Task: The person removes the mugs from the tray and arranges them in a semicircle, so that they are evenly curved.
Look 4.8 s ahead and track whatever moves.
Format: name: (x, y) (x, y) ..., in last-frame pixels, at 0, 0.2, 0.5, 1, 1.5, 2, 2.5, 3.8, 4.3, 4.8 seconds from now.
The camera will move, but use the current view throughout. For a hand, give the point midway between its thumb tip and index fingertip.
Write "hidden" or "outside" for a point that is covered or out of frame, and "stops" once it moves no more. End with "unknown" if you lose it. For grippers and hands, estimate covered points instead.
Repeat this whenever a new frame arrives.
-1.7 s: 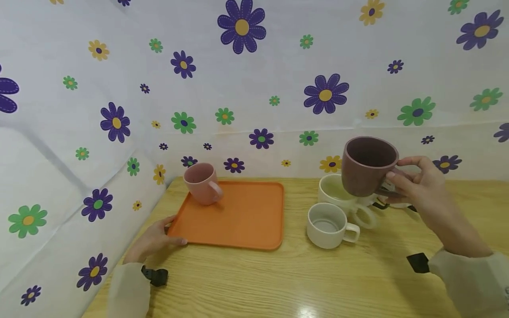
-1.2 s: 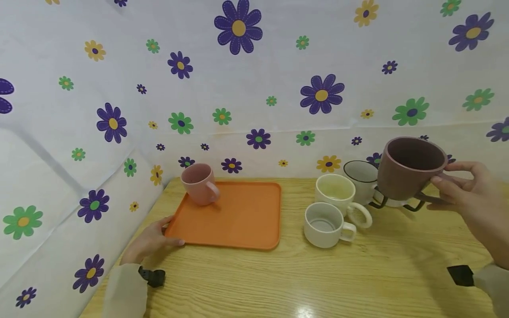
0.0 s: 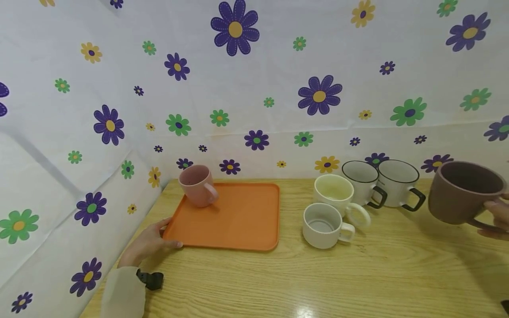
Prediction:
large brown mug: (455, 190) (459, 192) (454, 195) (445, 198) stops

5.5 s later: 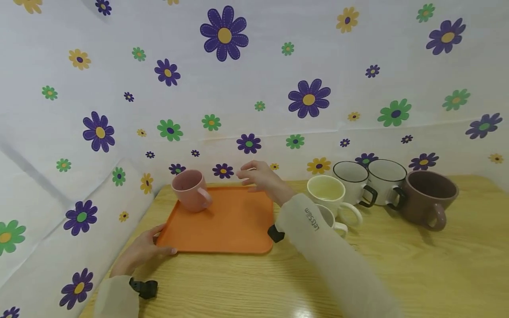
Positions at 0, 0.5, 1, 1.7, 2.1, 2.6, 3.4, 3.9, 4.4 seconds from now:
pink mug: (190, 190) (190, 190) (190, 190) (190, 190) (192, 192) (190, 186) (215, 173) (235, 167) (253, 162)
right hand: (242, 172) (226, 188) (219, 184) (207, 191) (205, 188) (208, 179) (231, 165) (253, 161) (272, 160)

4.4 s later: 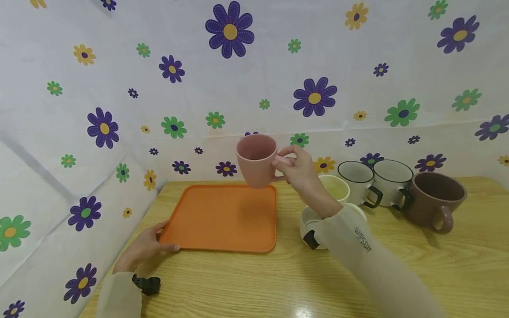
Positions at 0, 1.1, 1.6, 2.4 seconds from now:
pink mug: (257, 161) (304, 157) (325, 164) hidden
right hand: (277, 159) (326, 157) (349, 164) unknown

